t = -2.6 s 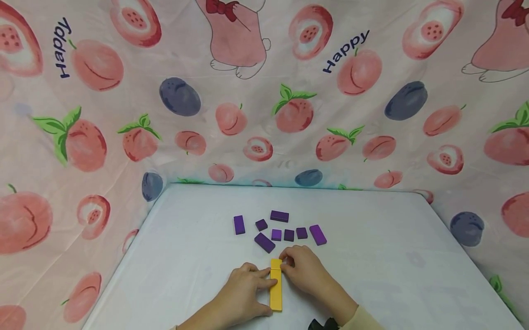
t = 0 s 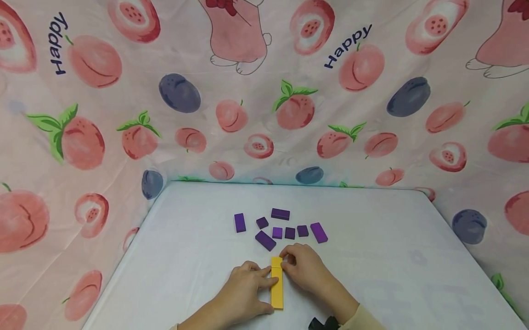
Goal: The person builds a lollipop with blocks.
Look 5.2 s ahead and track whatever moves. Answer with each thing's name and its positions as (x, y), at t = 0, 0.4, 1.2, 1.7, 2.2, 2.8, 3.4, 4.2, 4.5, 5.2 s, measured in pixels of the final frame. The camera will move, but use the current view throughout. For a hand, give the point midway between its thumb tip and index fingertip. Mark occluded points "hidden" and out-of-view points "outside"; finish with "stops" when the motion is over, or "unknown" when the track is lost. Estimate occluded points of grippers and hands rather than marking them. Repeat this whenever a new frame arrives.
left hand: (280, 295) (280, 295) (279, 288) (273, 278) (268, 267) (263, 253) (259, 242) (263, 238) stops
right hand: (282, 262) (282, 262) (281, 261) (281, 262) (280, 273) (278, 283) stops

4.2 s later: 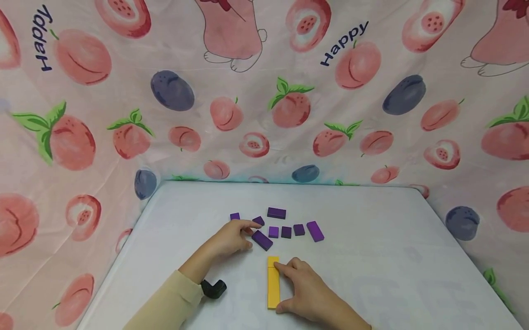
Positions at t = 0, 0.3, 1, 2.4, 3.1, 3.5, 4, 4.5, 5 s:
dark purple rectangular block: (262, 240) (262, 240) (262, 240) (265, 242) (269, 247) (271, 249) stops
left hand: (259, 237) (260, 238) (260, 239) (262, 241) (266, 248) stops

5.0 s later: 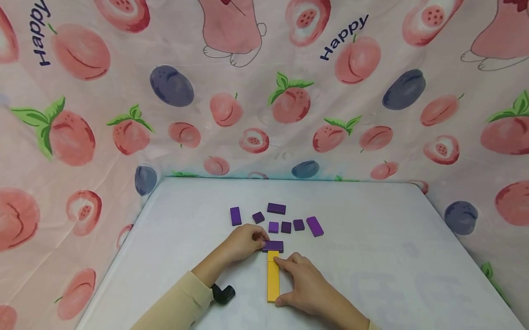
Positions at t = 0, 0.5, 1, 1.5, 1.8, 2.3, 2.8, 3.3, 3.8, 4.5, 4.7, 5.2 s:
left hand: (268, 242) (269, 242) (268, 242) (268, 242) (268, 242) (269, 242) (272, 254) (273, 260) stops
right hand: (274, 281) (274, 280) (274, 281) (274, 280) (274, 280) (274, 280) (275, 280) (275, 280) (276, 276) (281, 259) (283, 254) (286, 243)

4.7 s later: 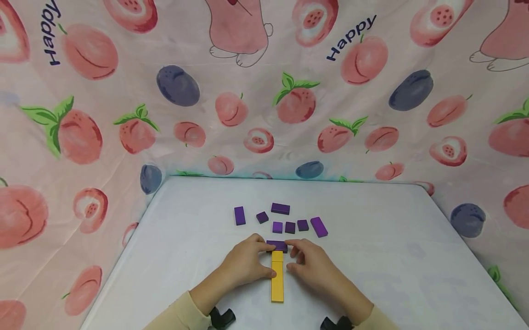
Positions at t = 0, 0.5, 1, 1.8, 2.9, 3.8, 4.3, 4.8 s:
right hand: (287, 254) (290, 243) (293, 234) (294, 228) (292, 228) stops

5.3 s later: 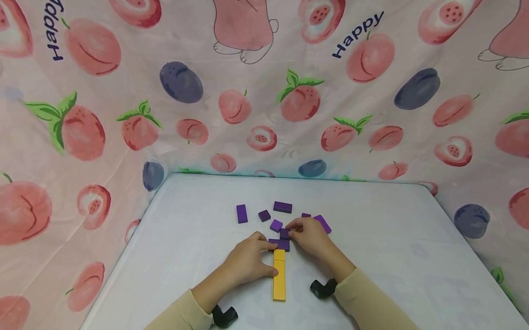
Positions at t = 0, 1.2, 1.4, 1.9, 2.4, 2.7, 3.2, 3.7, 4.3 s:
right hand: (288, 231) (287, 232) (287, 232) (290, 232) (295, 230) (300, 229) (309, 227) (317, 226) (324, 225)

